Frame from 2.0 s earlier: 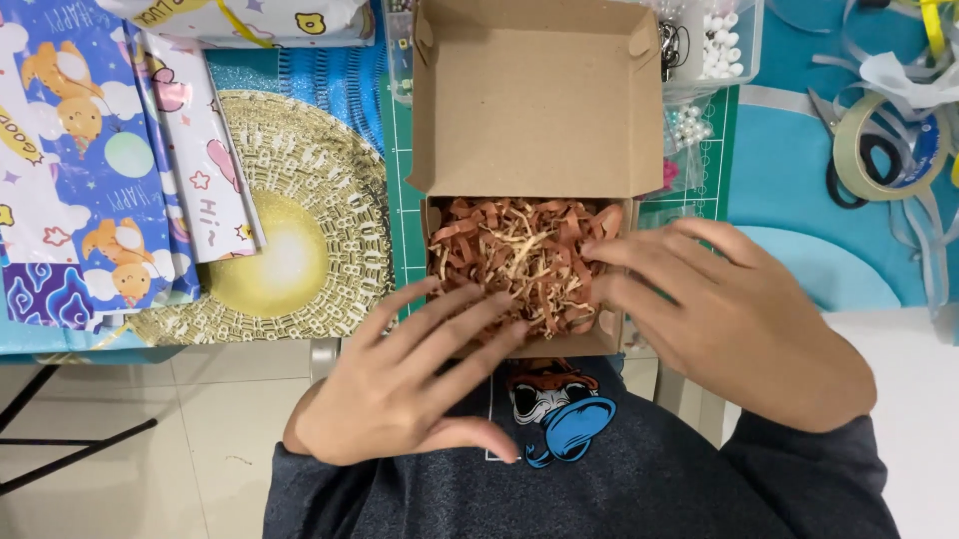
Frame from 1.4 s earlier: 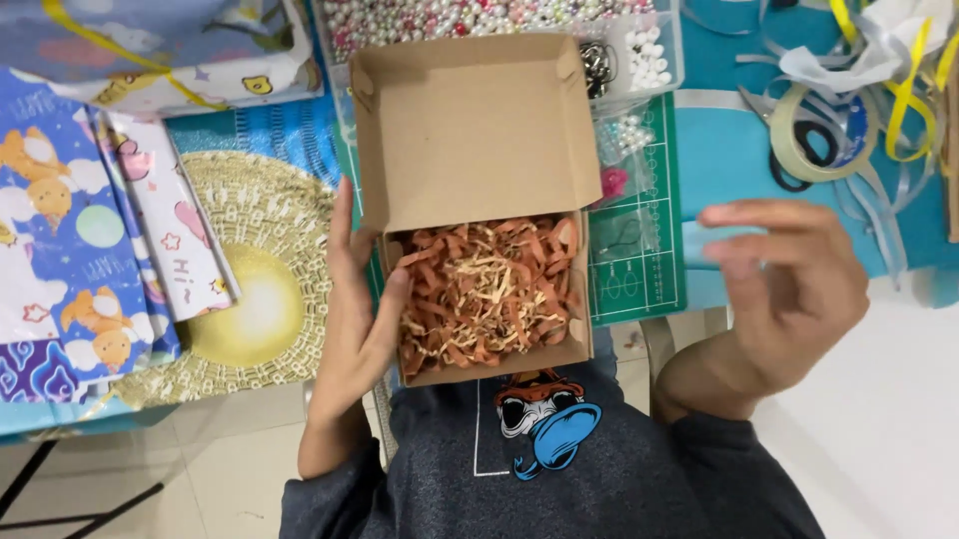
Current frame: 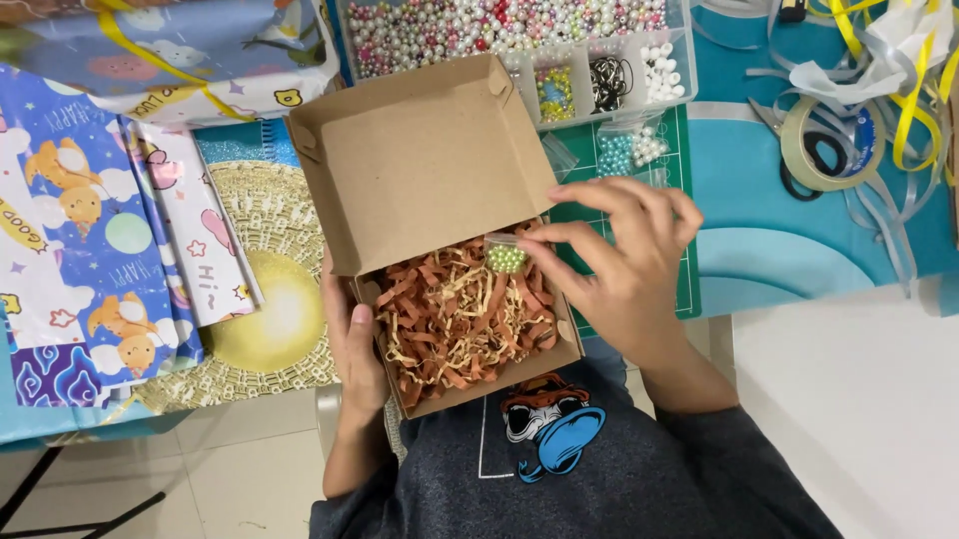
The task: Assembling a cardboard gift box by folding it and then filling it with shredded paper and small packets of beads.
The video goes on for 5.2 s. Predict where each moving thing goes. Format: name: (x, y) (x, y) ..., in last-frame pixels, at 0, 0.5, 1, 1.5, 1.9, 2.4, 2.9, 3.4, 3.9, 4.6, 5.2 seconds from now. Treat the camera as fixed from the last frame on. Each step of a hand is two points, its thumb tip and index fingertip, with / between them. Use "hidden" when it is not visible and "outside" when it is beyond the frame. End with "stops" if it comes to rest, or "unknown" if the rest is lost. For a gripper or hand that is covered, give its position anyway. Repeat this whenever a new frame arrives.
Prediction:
brown cardboard gift box: (442, 240) (433, 239) (448, 241) (458, 241) (451, 237) (464, 227) (475, 228) (471, 232) (460, 231) (468, 230) (471, 231)
packet of letter beads: (559, 154) (559, 154) (597, 155) (438, 282) (452, 273) stops
packet of turquoise beads: (614, 151) (614, 151) (614, 151) (614, 151) (614, 151) (622, 140) (406, 315) (426, 311) stops
packet of white beads: (649, 144) (649, 144) (649, 144) (649, 144) (649, 144) (649, 144) (649, 144) (649, 144) (641, 136) (594, 213) (538, 306)
left hand: (359, 308)/(328, 252) (355, 307)/(320, 258) (356, 305)/(318, 237) (362, 313)/(326, 237) (375, 308)/(342, 253) (371, 298)/(334, 233) (375, 314)/(355, 248) (372, 315)/(351, 255) (373, 313)/(348, 257) (377, 309)/(358, 255) (384, 309)/(364, 256)
right hand: (513, 237)/(539, 236) (559, 180)/(580, 138) (617, 178)/(622, 177) (461, 273)/(461, 269) (668, 118)/(671, 125) (642, 129)/(656, 133) (428, 304)/(424, 287) (521, 255)/(532, 240) (651, 127)/(679, 121) (626, 123)/(626, 130) (562, 311)/(542, 310)

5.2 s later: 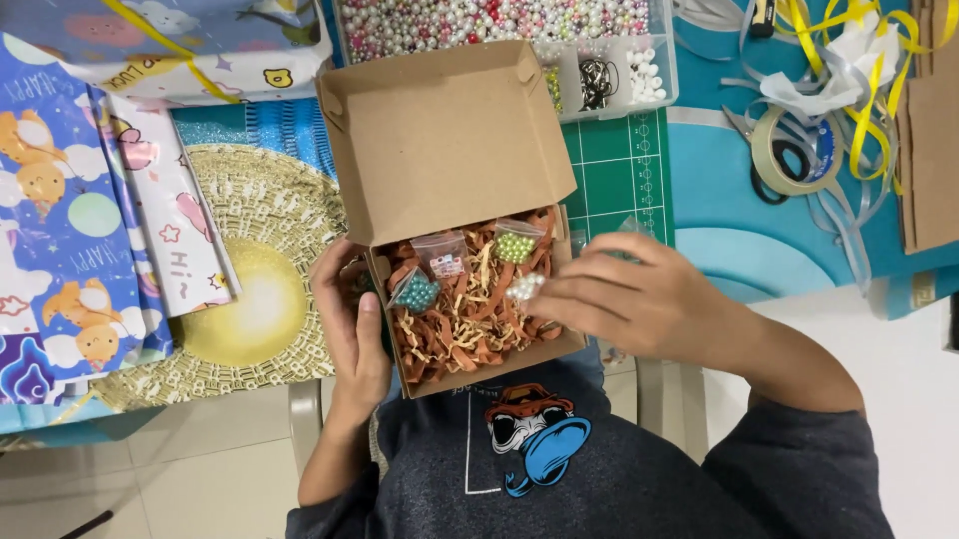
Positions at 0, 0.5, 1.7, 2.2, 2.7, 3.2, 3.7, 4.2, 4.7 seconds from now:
brown cardboard gift box: (457, 222) (451, 219) (451, 215) (451, 215) (451, 215) (482, 213) (512, 211) (524, 216) (544, 285)
packet of white beads: (526, 289) (546, 321) stops
packet of pink beads: (606, 197) (606, 197) (489, 341) (430, 339) (449, 340) (478, 333) stops
clear packet of metal findings: (622, 238) (622, 238) (622, 238) (622, 238) (622, 238) (615, 256) (513, 295) (513, 295) hidden
left hand: (368, 296)/(348, 243) (357, 308)/(332, 251) (492, 399)/(516, 323) (432, 375)/(430, 291) (438, 421)/(428, 350) (463, 391)/(478, 362) (433, 367)/(428, 329) (442, 260)/(387, 163) (395, 260)/(420, 223)
right hand: (547, 299)/(528, 295) (585, 299)/(576, 280) (512, 353)/(493, 348) (434, 362)/(440, 349) (618, 259)/(641, 210) (644, 243)/(625, 243) (545, 293)/(550, 248) (629, 183)/(652, 119) (599, 243)/(623, 215)

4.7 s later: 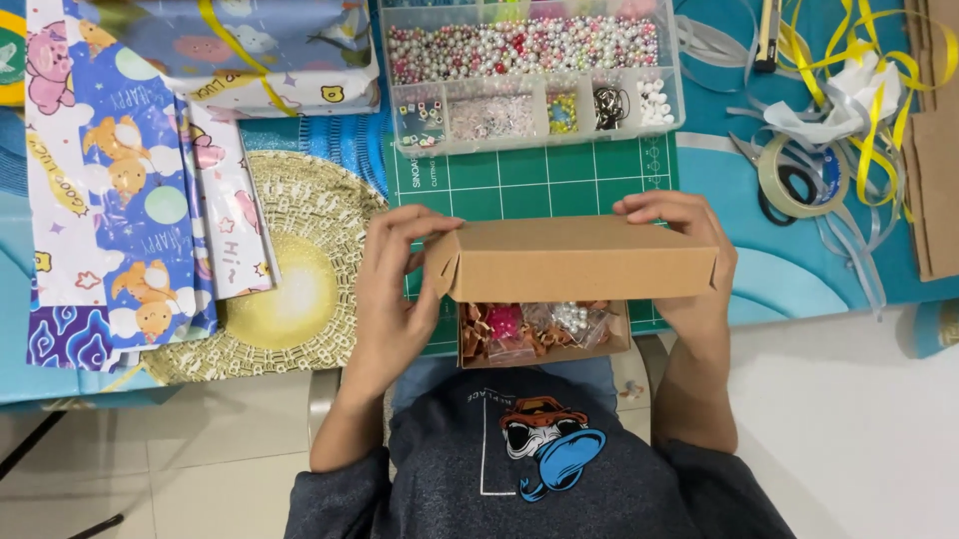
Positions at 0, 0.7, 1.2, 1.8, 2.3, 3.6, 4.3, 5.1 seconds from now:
brown cardboard gift box: (562, 284) (556, 297) (545, 295) (550, 280) (546, 278) (547, 275) (553, 276) (561, 266)
left hand: (429, 255)/(454, 220) (487, 385)/(439, 335) (467, 365)/(431, 324) (471, 344)/(452, 313) (471, 335)/(453, 317) (603, 347)/(625, 314) (648, 350)/(669, 313) (510, 301)/(463, 221)
right hand: (614, 250)/(637, 224) (653, 344)/(651, 314) (609, 356)/(665, 311) (612, 335)/(644, 309) (615, 342)/(638, 319) (616, 333)/(642, 322) (625, 325)/(627, 329) (623, 316)/(643, 244)

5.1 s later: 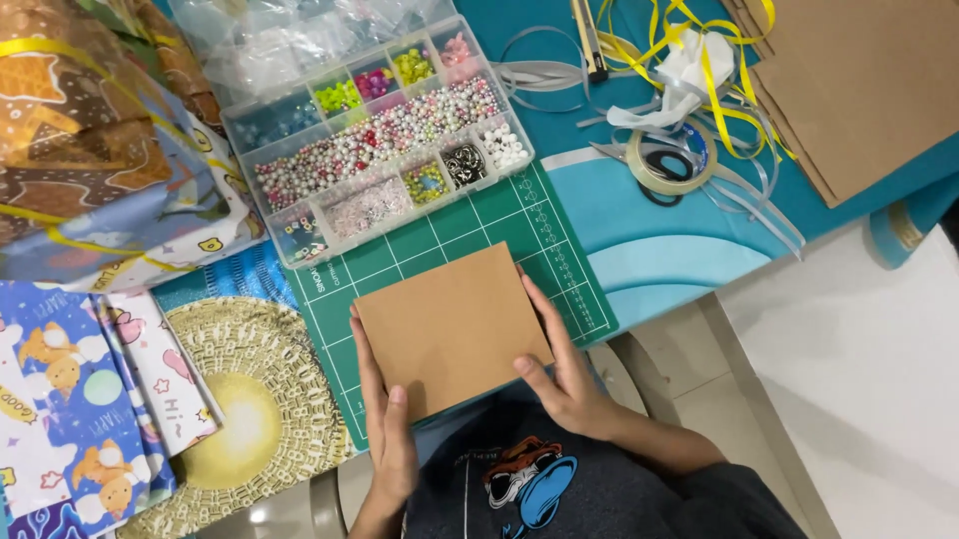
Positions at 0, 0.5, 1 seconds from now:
brown cardboard gift box: (453, 329) (592, 269) (676, 185)
left hand: (396, 385)/(352, 319) (487, 364)/(445, 285) (446, 366)/(439, 318)
right hand: (521, 357)/(527, 280) (668, 280)/(678, 219) (754, 189)/(781, 156)

